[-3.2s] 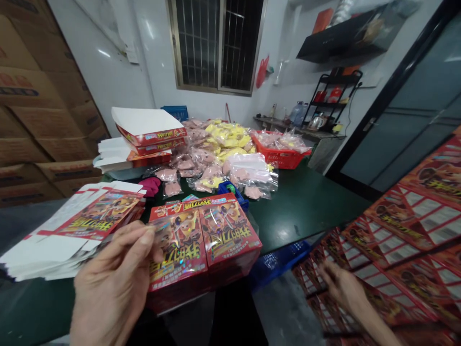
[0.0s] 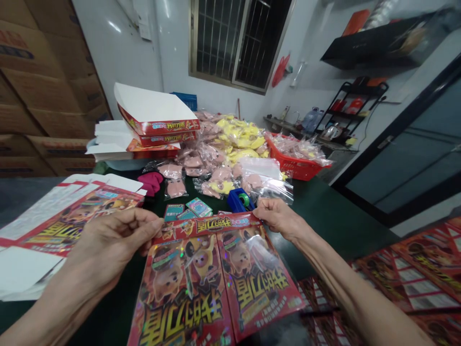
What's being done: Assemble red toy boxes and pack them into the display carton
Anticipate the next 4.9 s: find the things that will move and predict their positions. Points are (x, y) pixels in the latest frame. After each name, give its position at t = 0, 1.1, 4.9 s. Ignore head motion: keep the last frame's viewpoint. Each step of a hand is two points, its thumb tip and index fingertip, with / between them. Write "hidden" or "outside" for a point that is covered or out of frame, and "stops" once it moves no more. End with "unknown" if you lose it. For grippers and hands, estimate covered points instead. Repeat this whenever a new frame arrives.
clear plastic wrap: (215, 261) (221, 270) (222, 272)
left hand: (165, 224)/(157, 235) (167, 223)/(155, 231) (246, 221)/(254, 216)
right hand: (251, 211)/(265, 216) (252, 214)/(255, 218) unknown

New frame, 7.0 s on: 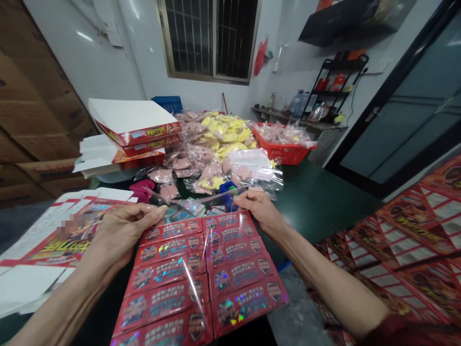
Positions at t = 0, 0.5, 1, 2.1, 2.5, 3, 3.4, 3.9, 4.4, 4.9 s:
red display carton filled with toy boxes: (203, 274) (203, 271) (196, 263) (162, 305) stops
clear plastic wrap: (202, 252) (202, 253) (197, 243) (180, 278) (190, 274) (186, 282) (182, 284) (189, 298) (189, 287) (189, 286)
left hand: (170, 212)/(161, 217) (168, 219)/(157, 221) (157, 200)/(146, 203) (142, 253)/(144, 262) (87, 268)/(101, 276) (131, 279)/(140, 290) (133, 278)/(144, 282) (151, 276)/(160, 293) (148, 278)/(157, 292) (154, 273)/(159, 300)
right hand: (233, 198)/(239, 207) (232, 200)/(239, 205) (233, 187)/(237, 194) (143, 264)/(149, 246) (157, 258)/(162, 271) (149, 278)/(158, 279) (153, 267)/(151, 278) (160, 263)/(167, 274) (169, 247)/(170, 257) (161, 268)/(170, 279)

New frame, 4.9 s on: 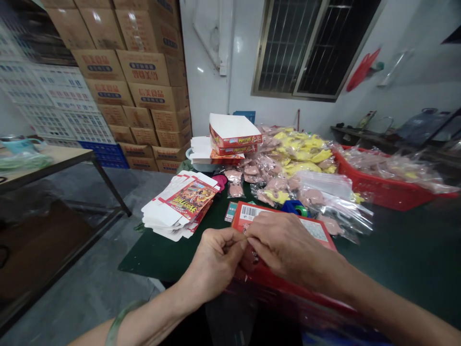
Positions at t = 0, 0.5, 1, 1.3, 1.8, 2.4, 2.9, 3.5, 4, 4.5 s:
clear plastic wrap: (277, 264) (277, 261) (283, 251) (274, 256) (273, 258) (272, 254) (272, 257) (276, 256) (276, 258) (275, 262)
left hand: (253, 240)/(253, 261) (253, 242)/(253, 258) (243, 237)/(244, 244) (233, 235)/(233, 231) (248, 236)/(250, 236) (247, 231)/(246, 237) (227, 223)/(228, 237) (243, 235)/(244, 250) (247, 236)/(248, 245) (250, 240)/(252, 246)
right hand: (255, 240)/(257, 252) (258, 232)/(259, 239) (279, 213)/(277, 208) (252, 243)/(257, 236) (251, 238)/(253, 234) (254, 232)/(260, 243) (249, 227)/(247, 237) (253, 243)/(247, 242) (252, 243)/(246, 243) (248, 235)/(249, 245)

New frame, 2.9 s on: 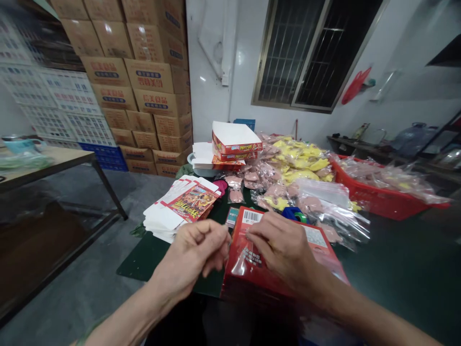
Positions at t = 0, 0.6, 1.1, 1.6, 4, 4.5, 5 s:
red display carton filled with toy boxes: (282, 259) (282, 259) (282, 259) (282, 259) (282, 259) (282, 259) (301, 256)
clear plastic wrap: (275, 261) (279, 259) (279, 261) (278, 265) (271, 251) (291, 249) (283, 251)
left hand: (233, 226)/(232, 241) (248, 238)/(249, 253) (251, 239)/(252, 248) (254, 244)/(256, 250) (230, 226)/(235, 220) (251, 228)/(245, 223) (248, 221)/(235, 209)
right hand: (253, 231)/(251, 242) (258, 246)/(250, 246) (256, 247)/(250, 247) (252, 239)/(252, 249) (352, 327)/(384, 286) (355, 260)/(350, 274) (344, 255)/(349, 278)

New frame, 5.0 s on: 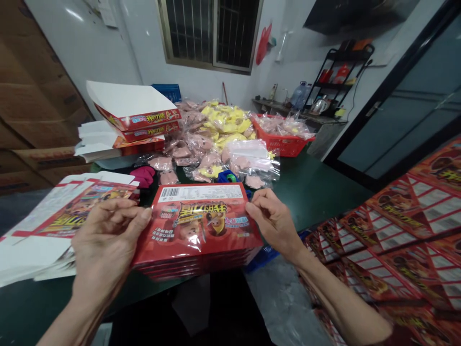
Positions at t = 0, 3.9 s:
red display carton filled with toy boxes: (200, 231) (355, 300)
clear plastic wrap: (200, 226) (362, 304)
left hand: (155, 213)/(135, 204) (322, 345)/(357, 309)
right hand: (249, 205)/(255, 221) (410, 345)/(369, 312)

